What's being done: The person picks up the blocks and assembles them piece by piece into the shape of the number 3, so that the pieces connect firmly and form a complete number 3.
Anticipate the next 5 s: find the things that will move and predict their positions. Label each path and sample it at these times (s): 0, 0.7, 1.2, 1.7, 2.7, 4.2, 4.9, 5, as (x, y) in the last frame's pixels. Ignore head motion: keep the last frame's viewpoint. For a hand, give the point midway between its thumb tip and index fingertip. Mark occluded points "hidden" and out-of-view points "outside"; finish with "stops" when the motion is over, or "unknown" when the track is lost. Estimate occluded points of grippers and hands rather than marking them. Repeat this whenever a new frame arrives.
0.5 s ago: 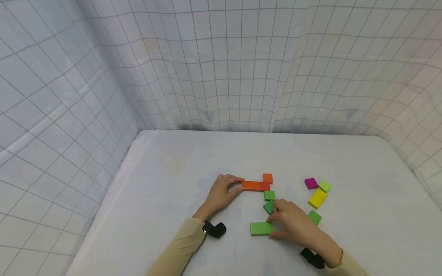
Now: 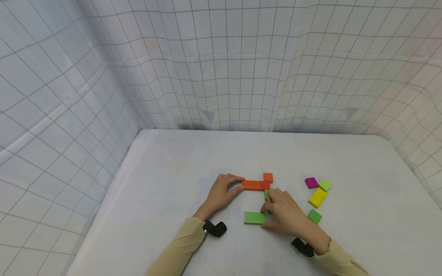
long green rectangular block: (255, 218) (254, 212) (254, 211) (254, 210) (254, 210) (249, 207) stops
green square block: (314, 217) (314, 217) (314, 217) (314, 217) (314, 217) (314, 218) (302, 222) (297, 225)
right hand: (255, 221) (253, 215) (252, 214) (253, 213) (253, 213) (307, 219) (295, 228) (290, 229)

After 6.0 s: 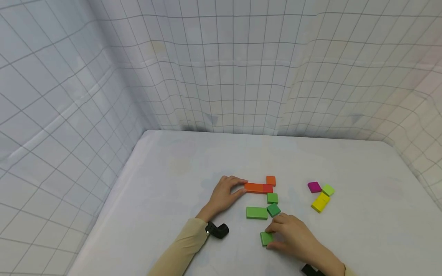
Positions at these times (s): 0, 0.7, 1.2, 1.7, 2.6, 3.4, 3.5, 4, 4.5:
green square block: (267, 238) (251, 238) (245, 237) (238, 230) (236, 218) (237, 213) stops
right hand: (260, 241) (244, 241) (240, 238) (233, 231) (231, 219) (233, 216) stops

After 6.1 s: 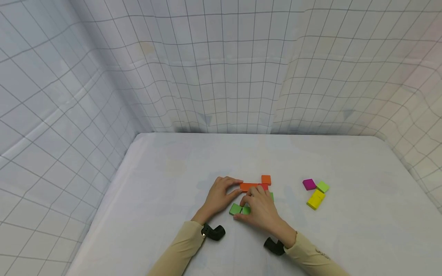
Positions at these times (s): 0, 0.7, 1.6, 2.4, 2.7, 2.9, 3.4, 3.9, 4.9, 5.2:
magenta square block: (309, 184) (309, 184) (309, 184) (309, 184) (309, 184) (308, 184) (291, 180) (288, 183) (276, 169) (269, 167)
right hand: (232, 213) (231, 213) (233, 210) (299, 185) (300, 187) (297, 187) (281, 183) (279, 182) (273, 169) (265, 166)

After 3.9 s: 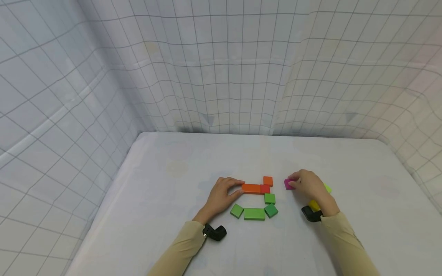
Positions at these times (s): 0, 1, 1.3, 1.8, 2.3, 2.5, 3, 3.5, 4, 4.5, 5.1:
magenta square block: (290, 184) (278, 170) (271, 168) (266, 170) stops
right hand: (281, 183) (275, 171) (267, 167) (261, 169) (261, 170) (261, 170) (261, 171) (261, 169) (280, 168) (319, 184) (315, 184)

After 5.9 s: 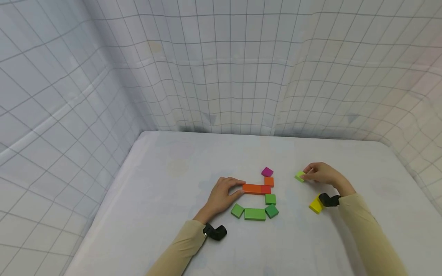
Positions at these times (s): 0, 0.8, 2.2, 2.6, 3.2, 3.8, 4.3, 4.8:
yellow rectangular block: (318, 204) (317, 206) (283, 168) (280, 163) (276, 158) (271, 156) (261, 156) (255, 162)
right hand: (295, 176) (314, 202) (280, 174) (277, 169) (272, 162) (267, 158) (258, 157) (253, 161)

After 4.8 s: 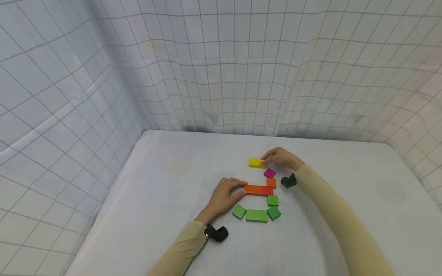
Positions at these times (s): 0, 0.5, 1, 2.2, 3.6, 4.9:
right hand: (255, 162) (255, 164) (255, 164) (255, 165) (256, 165) (297, 181)

